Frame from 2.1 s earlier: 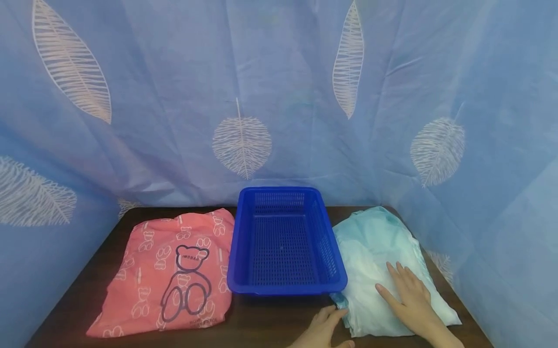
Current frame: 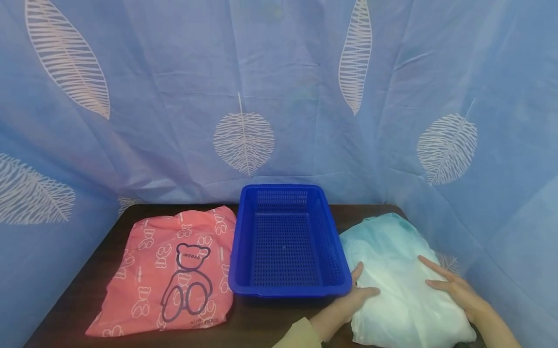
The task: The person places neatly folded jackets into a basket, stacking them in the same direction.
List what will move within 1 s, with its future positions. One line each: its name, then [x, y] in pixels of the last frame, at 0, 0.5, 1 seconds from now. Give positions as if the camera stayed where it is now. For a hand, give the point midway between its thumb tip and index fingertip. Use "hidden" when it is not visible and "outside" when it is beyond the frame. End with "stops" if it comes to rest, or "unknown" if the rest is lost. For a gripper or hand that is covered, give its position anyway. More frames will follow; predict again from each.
folded light blue and white jacket: [402, 279] [417, 280] hidden
left hand: [379, 277] [396, 269] unknown
right hand: [428, 267] [452, 258] unknown

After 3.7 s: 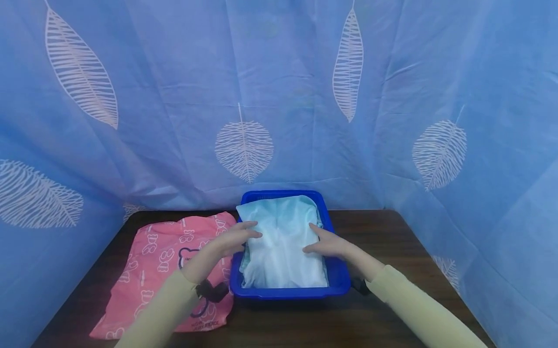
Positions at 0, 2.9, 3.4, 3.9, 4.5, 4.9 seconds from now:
folded pink jacket with bear print: [173, 275] [173, 274] [169, 280] [167, 282] [154, 283] [149, 275]
right hand: [313, 237] [215, 258] [206, 272] [204, 274] [194, 275] [192, 264]

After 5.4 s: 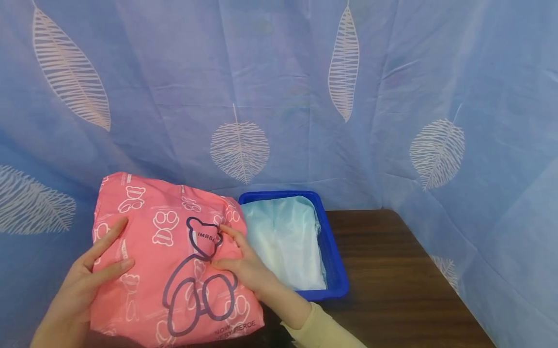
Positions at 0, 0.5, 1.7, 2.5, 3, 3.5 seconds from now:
folded pink jacket with bear print: [173, 259] [246, 243] [282, 241] [282, 242] [283, 242] hidden
left hand: [134, 239] [211, 222] [259, 227] [260, 231] [268, 222] unknown
right hand: [221, 242] [282, 225] [314, 231] [314, 235] [306, 234] unknown

